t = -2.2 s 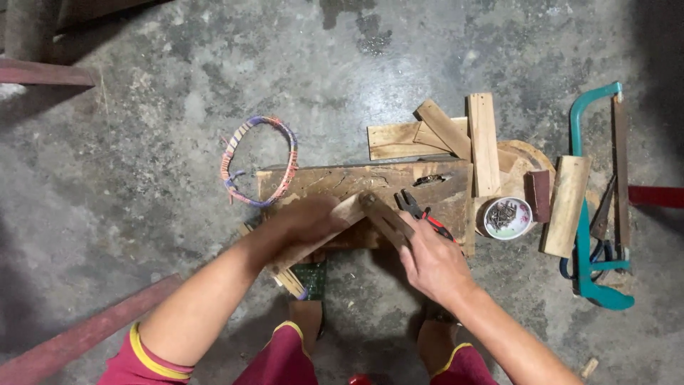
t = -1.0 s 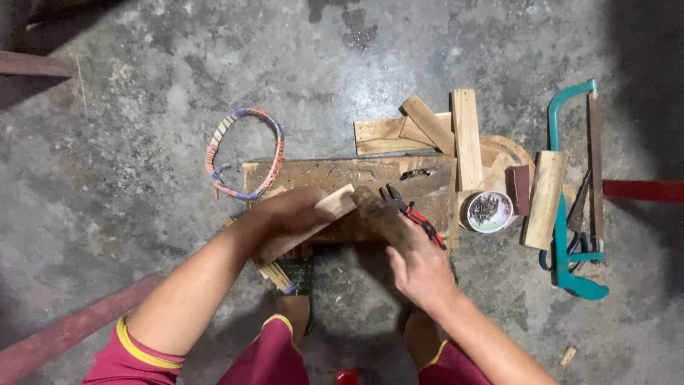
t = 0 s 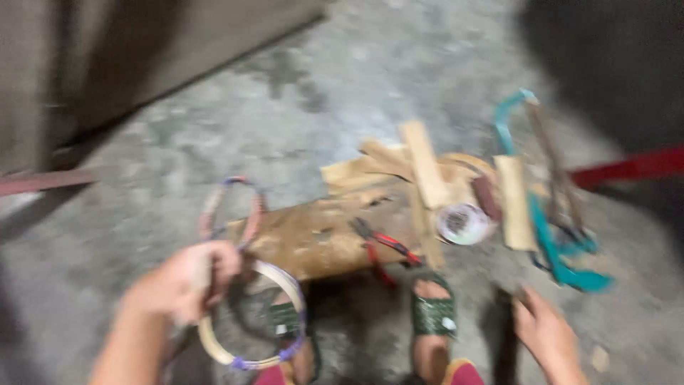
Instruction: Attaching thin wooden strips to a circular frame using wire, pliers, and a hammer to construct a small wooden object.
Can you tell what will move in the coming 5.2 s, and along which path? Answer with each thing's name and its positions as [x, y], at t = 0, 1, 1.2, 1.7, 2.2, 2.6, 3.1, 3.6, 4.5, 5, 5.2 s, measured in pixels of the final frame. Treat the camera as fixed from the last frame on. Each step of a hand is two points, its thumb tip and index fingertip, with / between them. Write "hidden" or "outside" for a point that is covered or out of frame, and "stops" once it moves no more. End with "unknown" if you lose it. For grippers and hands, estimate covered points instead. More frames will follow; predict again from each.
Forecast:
purple-wrapped hoop with attached wooden strip: [230, 305] [303, 349] [309, 354] [323, 347] [319, 346] [336, 340] [307, 297] [350, 372] [348, 342] [353, 347] [346, 339]
claw hammer with wooden handle: [503, 289] [505, 306] stops
red-and-black-handled pliers: [379, 242] [387, 257] [356, 308] [330, 292] [339, 295] [321, 311] [325, 324] [326, 322] [346, 307] [350, 290] [351, 296]
left hand: [210, 306]/[229, 274] [302, 296]/[316, 282] [304, 300]/[324, 279] [333, 303]/[331, 266] [314, 316]/[338, 283] [337, 297]/[341, 274] [337, 326]/[342, 279] [314, 340]/[344, 273] [333, 316]/[350, 277] [333, 292]/[341, 262] [331, 292]/[350, 262]
right hand: [517, 309]/[510, 291] [406, 280]/[381, 247] [369, 305]/[356, 296] [341, 279]/[326, 264] [358, 302]/[345, 272] [342, 308]/[321, 293] [334, 310]/[319, 299] [326, 338]/[315, 269] [354, 342]/[332, 311] [332, 304]/[336, 267] [356, 323]/[327, 288]

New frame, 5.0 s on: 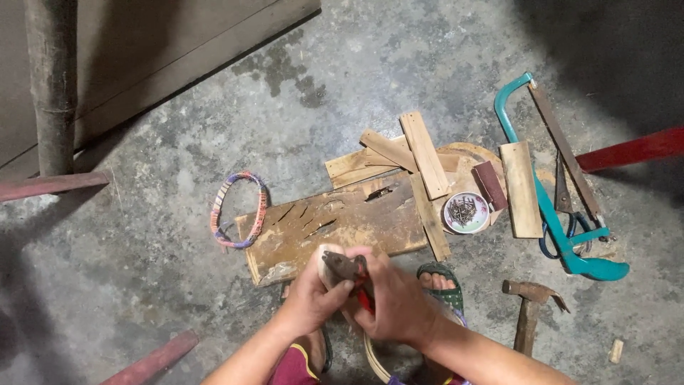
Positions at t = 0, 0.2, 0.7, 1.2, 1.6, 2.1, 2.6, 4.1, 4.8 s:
purple-wrapped hoop with attached wooden strip: [366, 342] [358, 333] [365, 338] [367, 365] outside outside outside [300, 368] [296, 270]
red-and-black-handled pliers: [358, 281] [362, 290] [365, 277] [366, 261] [396, 312] [423, 341] [362, 316] [402, 301] [470, 248]
left hand: [345, 288]/[353, 258] [343, 288]/[361, 257] [356, 273]/[359, 242] [339, 225]/[345, 201] [332, 218]/[356, 217] [352, 208]/[370, 222] [344, 210]/[353, 211] [348, 203]/[352, 224] [292, 197]/[277, 190]
right hand: [342, 297]/[345, 260] [368, 318]/[340, 283] [357, 297]/[359, 273] [367, 279]/[367, 260] [380, 264]/[392, 229] [427, 258]/[422, 234] [375, 284]/[365, 266] [416, 284]/[393, 270] [475, 254]/[476, 240]

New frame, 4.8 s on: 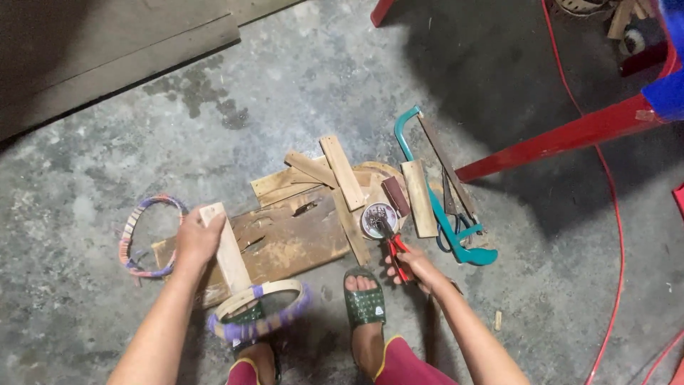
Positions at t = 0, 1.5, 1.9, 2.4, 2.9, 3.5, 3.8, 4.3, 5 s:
purple-wrapped hoop with attached wooden strip: [239, 283] [331, 252] [331, 252] [291, 275] [225, 267] [252, 260] [254, 242] [255, 245] [260, 238]
red-and-black-handled pliers: [393, 245] [413, 247] [425, 250] [426, 267] [405, 275] [399, 263] stops
left hand: [223, 216]/[203, 212] [378, 226]/[375, 236] [340, 204]/[338, 203] [293, 317]/[266, 267] [232, 292]/[233, 279] [251, 284]/[249, 269] [241, 271]/[241, 268] [246, 282]/[249, 284] [268, 271]/[248, 266]
right hand: [397, 253]/[395, 242] [409, 270]/[411, 254] [420, 270]/[419, 262] [423, 288]/[427, 279] [412, 298]/[413, 286] [333, 235]/[325, 228] [337, 246]/[334, 242] [335, 244]/[334, 235] [333, 254]/[332, 234]

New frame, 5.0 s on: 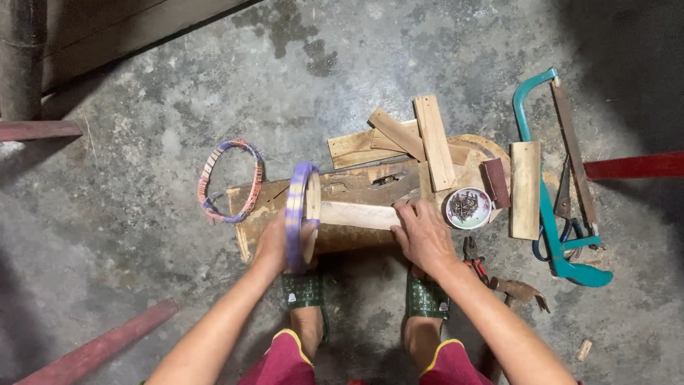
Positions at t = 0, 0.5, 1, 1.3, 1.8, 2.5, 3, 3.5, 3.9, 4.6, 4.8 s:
purple-wrapped hoop with attached wooden strip: [321, 213] [333, 211] [300, 209] [328, 209] [323, 217] [319, 217] [313, 231] [321, 219] [335, 209] stops
light wooden strip with holes at the ends: [435, 143] [435, 143] [435, 143] [435, 143] [443, 146] [410, 228] [392, 246] [369, 264] [368, 261] [369, 241] [370, 239]
left hand: [324, 230]/[305, 218] [307, 217]/[310, 202] [275, 225]/[274, 210] [309, 240]/[290, 192] [305, 237]/[299, 232] [315, 239]/[302, 225] [296, 231]/[302, 221] [301, 232]/[303, 229] [311, 241]/[305, 227] [311, 240]/[312, 235] [313, 239]/[313, 237]
right hand: [394, 226]/[398, 204] [461, 218]/[461, 202] [423, 243]/[436, 214] [432, 225]/[437, 212] [462, 181]/[447, 149] [444, 257]/[426, 235] [422, 273]/[412, 250] [392, 272]/[378, 257] [392, 268]/[377, 252] [393, 247]/[385, 222] [409, 249]/[401, 231]

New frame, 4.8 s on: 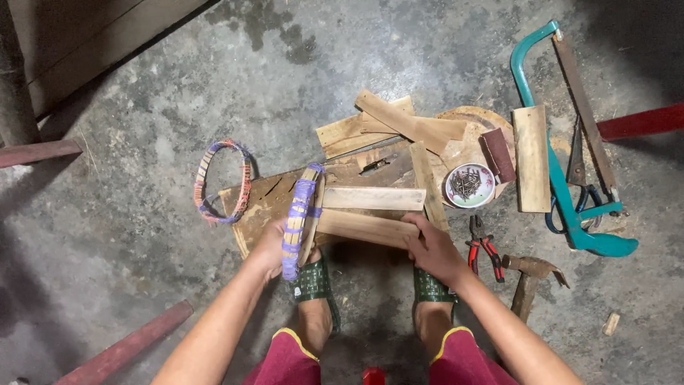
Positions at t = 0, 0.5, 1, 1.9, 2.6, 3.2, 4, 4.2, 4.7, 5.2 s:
purple-wrapped hoop with attached wooden strip: [324, 199] [314, 193] [310, 190] [310, 192] [323, 196] stops
red-and-black-handled pliers: [481, 245] [481, 245] [481, 245] [481, 245] [481, 245] [481, 245] [468, 251] [469, 268] [455, 242] [451, 240]
light wooden strip with holes at the ends: [368, 229] [359, 215] [357, 212] [404, 247] [407, 243] [376, 268] [386, 255] [379, 284] [355, 299] [355, 302]
left hand: [310, 233]/[310, 230] [299, 222]/[300, 212] [289, 216]/[290, 210] [290, 217]/[288, 210] [378, 263]/[376, 213] [386, 252]/[389, 218] [394, 258]/[393, 253] [388, 253]/[388, 241] [369, 232]/[393, 237] [366, 247]/[382, 252]
right hand: [409, 236]/[401, 217] [402, 215]/[394, 201] [398, 211]/[391, 197] [448, 256]/[444, 243] [445, 268]/[430, 258] [489, 269]/[488, 256] [477, 269]/[476, 254] [471, 280]/[463, 276] [461, 253]/[450, 260] [445, 257]/[436, 243]

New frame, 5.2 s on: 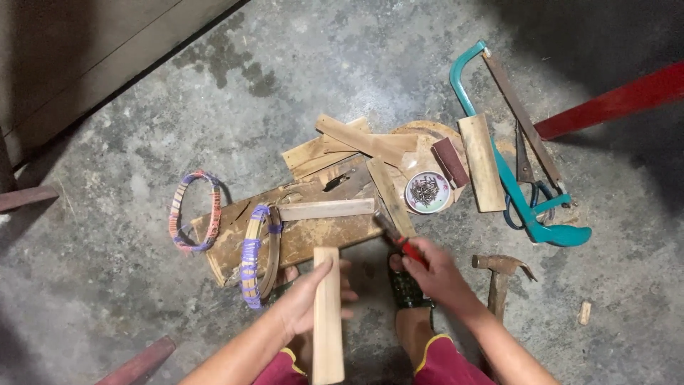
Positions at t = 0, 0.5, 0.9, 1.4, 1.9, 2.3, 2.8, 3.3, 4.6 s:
claw hammer with wooden handle: [499, 277] [499, 277] [499, 277] [499, 277] [510, 280] [406, 248] [389, 247] [396, 245] [385, 237]
red-and-black-handled pliers: [404, 245] [412, 260] [421, 267] [435, 256] stops
light wooden strip with holes at the ends: [327, 315] [335, 281] [331, 279] [328, 276] [333, 276] [338, 281] stops
left hand: [332, 260]/[350, 264] [341, 283]/[348, 268] [334, 282]/[340, 263] [330, 278]/[337, 262] [335, 277]/[344, 269] [342, 281]/[349, 275] stops
right hand: [405, 263]/[396, 250] [417, 276]/[406, 276] [414, 280]/[413, 275] [461, 287]/[463, 272] [505, 315]/[518, 299] [423, 285]/[422, 253] [412, 273]/[408, 244] [409, 275]/[399, 248] [402, 277]/[406, 245]

